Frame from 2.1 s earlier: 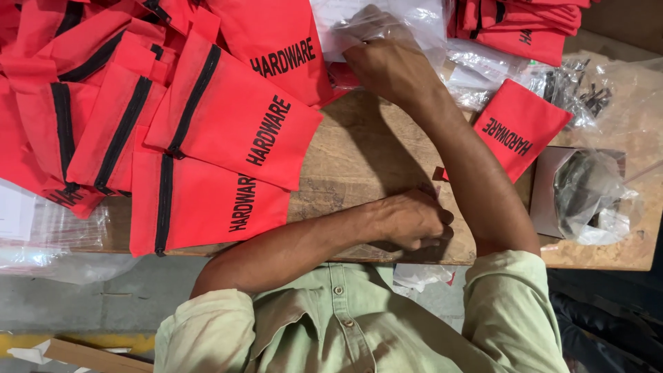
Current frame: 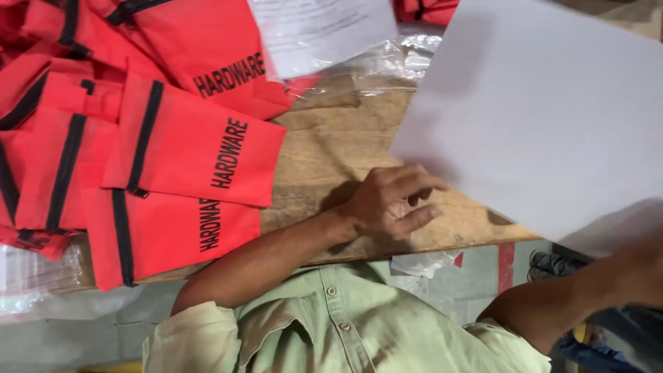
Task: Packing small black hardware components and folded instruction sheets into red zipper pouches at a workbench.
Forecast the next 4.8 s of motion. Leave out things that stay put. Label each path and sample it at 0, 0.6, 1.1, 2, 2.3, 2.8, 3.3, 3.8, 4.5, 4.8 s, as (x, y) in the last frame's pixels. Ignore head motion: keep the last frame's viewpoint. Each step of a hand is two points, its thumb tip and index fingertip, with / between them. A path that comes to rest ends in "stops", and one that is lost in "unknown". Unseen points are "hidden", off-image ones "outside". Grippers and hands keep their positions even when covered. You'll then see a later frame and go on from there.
white printed instruction sheet: hidden (446, 135) (432, 152) (386, 167) (384, 167) (384, 167) (385, 181) (384, 183) (381, 187) (396, 191)
left hand: (439, 213)/(443, 196) (384, 151)/(367, 97) (367, 148)/(367, 123) (349, 115)/(365, 116) (356, 118)/(371, 119) (357, 119)/(373, 124) (367, 126)/(370, 146) (375, 127)/(358, 133) (384, 132)/(376, 128) (402, 137)/(407, 123)

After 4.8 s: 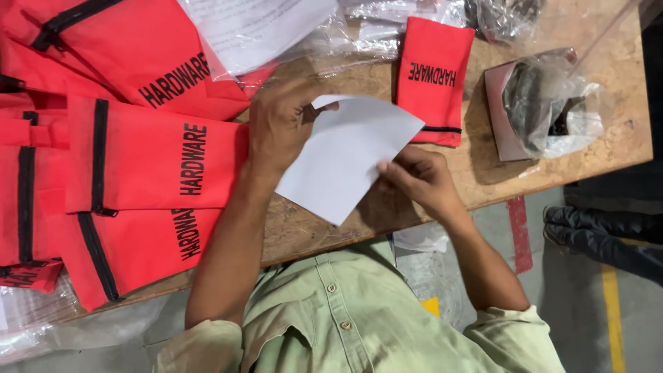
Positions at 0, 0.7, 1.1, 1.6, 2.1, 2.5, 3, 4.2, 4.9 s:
white printed instruction sheet: (347, 155) (327, 121) (338, 127) (326, 126) (324, 125) (325, 125) (317, 115) (330, 143) (292, 211)
left hand: (333, 97)/(333, 80) (343, 181)/(352, 171) (311, 158)/(300, 135) (298, 151)/(277, 95) (303, 145)/(274, 93) (295, 140)/(277, 84) (372, 135)/(355, 86) (335, 120)/(335, 82) (267, 175)/(246, 140)
right hand: (386, 168)/(384, 151) (358, 171)/(356, 142) (377, 158)/(385, 124) (351, 184)/(336, 151) (350, 188)/(333, 151) (351, 185)/(334, 152) (356, 186)/(343, 156) (376, 165)/(372, 147) (274, 151)/(262, 137)

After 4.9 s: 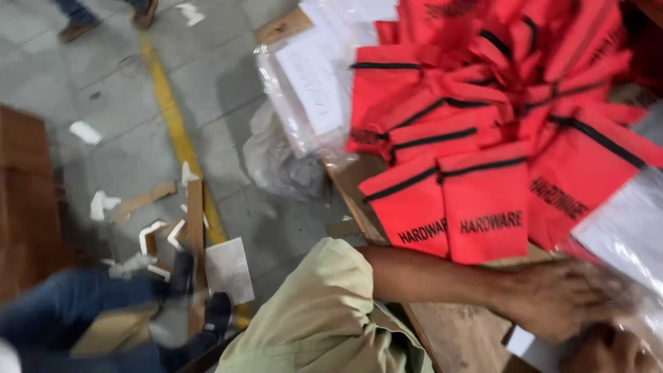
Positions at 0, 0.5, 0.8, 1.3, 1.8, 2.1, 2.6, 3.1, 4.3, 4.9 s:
white printed instruction sheet: (534, 347) (556, 327) (598, 339) outside outside outside outside outside outside hidden
left hand: (580, 323)/(634, 308) (574, 309)/(619, 291) (610, 321)/outside outside outside outside outside outside outside outside
right hand: (591, 321)/(608, 309) (572, 318)/(589, 320) (603, 348)/(626, 366) outside outside outside outside outside outside outside

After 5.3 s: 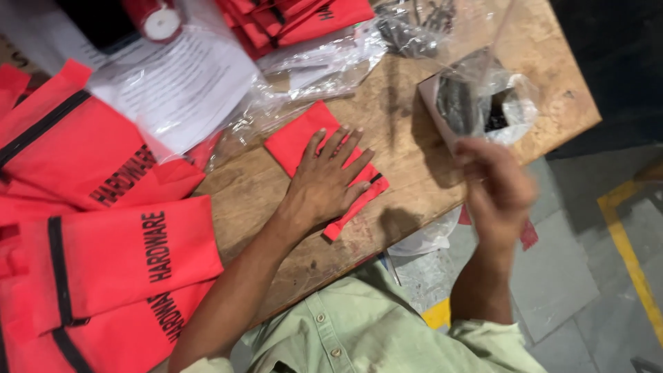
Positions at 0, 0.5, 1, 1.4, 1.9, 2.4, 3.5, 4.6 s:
red HARDWARE zipper pouch: (323, 166) (330, 161) (323, 158) (325, 158) (314, 156) (307, 152) (330, 160) (294, 168)
left hand: (369, 186)/(369, 148) (376, 203)/(373, 149) (346, 189)/(338, 181) (346, 183)/(334, 180) (347, 185)/(333, 181) (340, 179)/(331, 175) (372, 188)/(364, 181) (264, 137)/(303, 129)
right hand: (463, 156)/(459, 144) (436, 36)/(426, 7) (430, 0)/(420, 9) (471, 30)/(476, 27) (376, 187)/(371, 177) (359, 190)/(359, 161) (496, 115)/(486, 106) (313, 135)/(296, 135)

